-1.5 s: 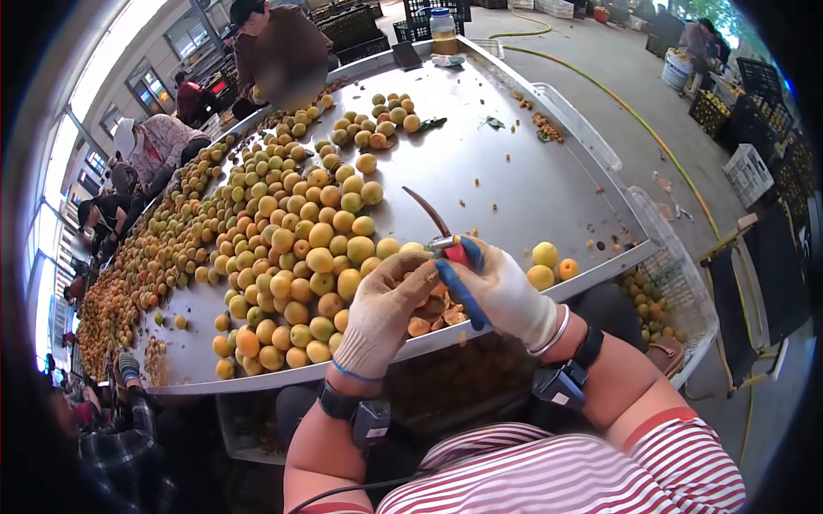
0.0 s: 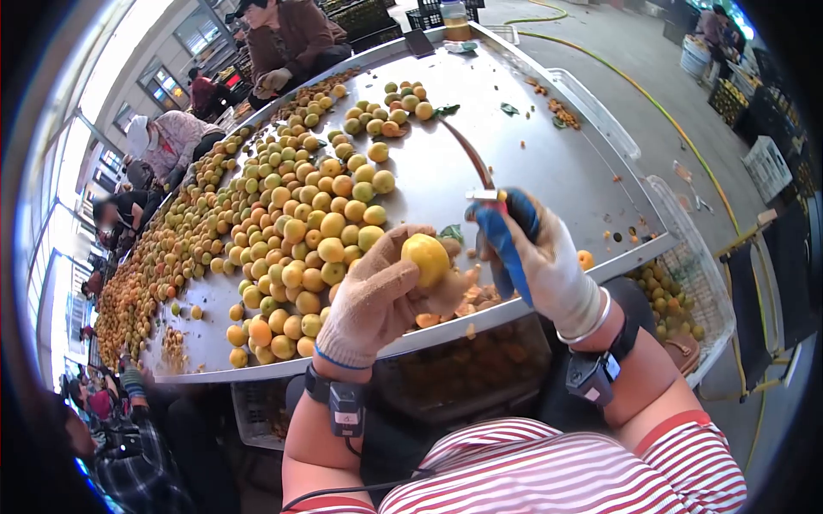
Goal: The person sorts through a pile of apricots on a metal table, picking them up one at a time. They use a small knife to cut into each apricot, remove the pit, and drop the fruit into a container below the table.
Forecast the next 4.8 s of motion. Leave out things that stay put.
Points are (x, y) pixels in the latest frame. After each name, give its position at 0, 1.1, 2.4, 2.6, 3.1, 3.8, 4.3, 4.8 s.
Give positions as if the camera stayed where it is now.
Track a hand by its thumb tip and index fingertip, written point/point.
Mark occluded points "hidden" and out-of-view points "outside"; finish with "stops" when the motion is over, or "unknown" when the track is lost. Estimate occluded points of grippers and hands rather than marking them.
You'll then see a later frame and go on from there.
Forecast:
curved knife with red handle: (491, 195) (442, 285) (428, 301) (425, 305) (423, 297) (427, 289) (423, 289) (421, 295)
yellow apricot: (424, 260) (398, 292) (373, 272) (370, 275) (392, 263) (389, 263) (387, 259) (381, 259)
left hand: (412, 257)/(427, 222) (400, 285)/(412, 268) (410, 316)/(369, 231) (409, 318)/(366, 233) (384, 274)/(394, 234) (411, 279)/(378, 223) (390, 269)/(388, 227) (386, 266)/(389, 231)
right hand: (489, 214)/(473, 211) (438, 306)/(436, 292) (439, 320)/(428, 293) (435, 323)/(425, 292) (421, 314)/(425, 290) (422, 312)/(428, 289) stops

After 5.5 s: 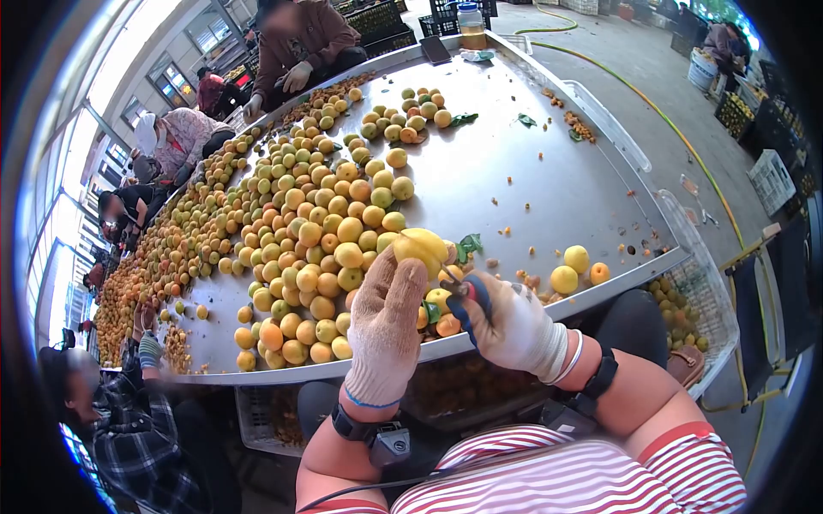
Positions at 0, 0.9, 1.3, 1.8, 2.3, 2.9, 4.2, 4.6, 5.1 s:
curved knife with red handle: (457, 285) (472, 287) (494, 260) (480, 278) (532, 252) (658, 224) (644, 258) (622, 246) (640, 219)
yellow apricot: (419, 253) (374, 253) (466, 291) (464, 294) (462, 297) (491, 328) (513, 354) (515, 359) (497, 321)
left hand: (414, 264)/(424, 242) (356, 248)/(385, 236) (478, 304)/(467, 277) (458, 295)/(474, 296) (431, 265)/(478, 280) (494, 348)/(507, 287) (509, 353)/(520, 321) (512, 357)/(523, 336) (505, 324)/(515, 296)
right hand: (463, 296)/(460, 298) (466, 306)/(462, 293) (471, 276)/(476, 266) (472, 296)/(475, 279) (501, 276)/(487, 266) (605, 225)/(588, 288) (571, 280)/(553, 303) (549, 274)/(546, 293) (590, 211)/(590, 276)

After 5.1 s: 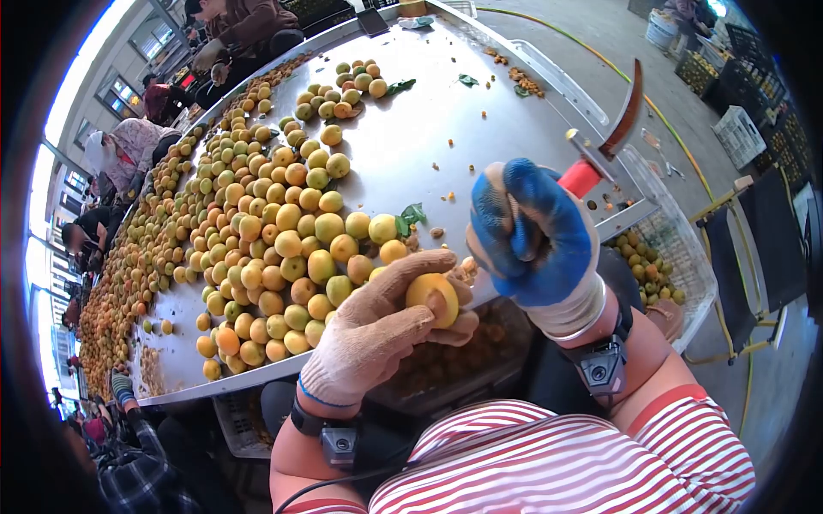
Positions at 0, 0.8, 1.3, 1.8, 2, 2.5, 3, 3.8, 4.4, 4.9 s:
curved knife with red handle: (593, 162) (676, 240) (665, 283) (666, 254) (663, 296) (602, 231) (522, 177) (523, 188) (457, 237) (501, 168)
yellow apricot: (432, 301) (449, 310) (455, 320) (459, 320) (456, 320) (449, 310) (431, 291) (435, 292) (434, 269) (433, 253)
left hand: (438, 304)/(453, 269) (457, 323)/(453, 276) (462, 329)/(457, 290) (465, 331)/(463, 283) (461, 330)/(456, 282) (458, 327)/(457, 285) (438, 300)/(445, 270) (459, 302)/(455, 281) (446, 301)/(444, 265) (449, 272)/(446, 249)
right hand: (524, 157)/(534, 239) (603, 212)/(544, 278) (547, 263)/(519, 288) (563, 209)/(532, 284) (538, 255)/(516, 293) (491, 232)/(478, 262) (464, 195)/(483, 244) (439, 252)/(440, 208) (389, 237)/(403, 256) (455, 153)/(461, 183)

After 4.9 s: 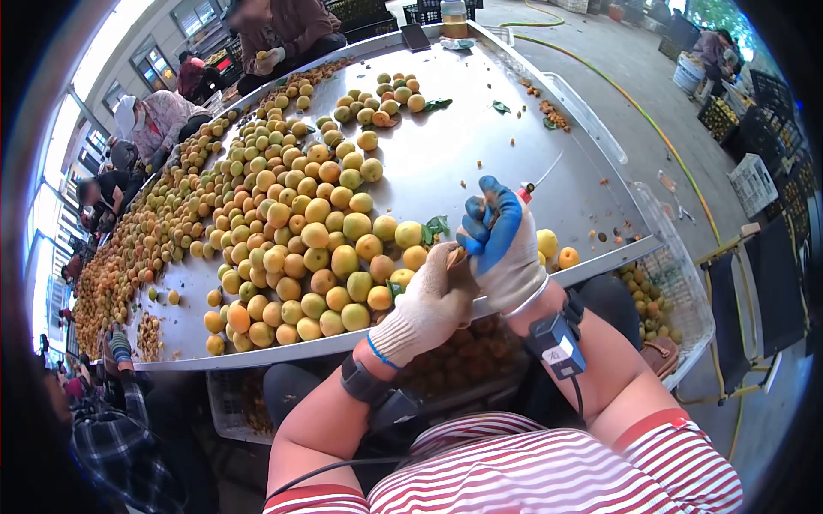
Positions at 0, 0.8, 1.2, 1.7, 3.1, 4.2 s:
curved knife with red handle: (527, 191) (449, 209) (492, 190) (603, 171) (493, 215) (443, 247)
yellow-green apricot: (547, 243) (547, 243) (547, 243) (547, 243) (413, 254) (410, 259)
pile of apricot pits and scraps: (451, 274) (451, 274) (451, 274) (483, 274) hidden (494, 242)
left hand: (469, 278)/(468, 257) (440, 267)/(426, 271) (469, 367)/(466, 351) (451, 292)/(441, 269) (425, 267)/(438, 227) (413, 268)/(404, 231)
right hand: (489, 173)/(491, 200) (435, 230)/(438, 224) (479, 213)/(489, 209) (586, 182)/(585, 188) (499, 234)/(482, 245) (438, 264)/(425, 264)

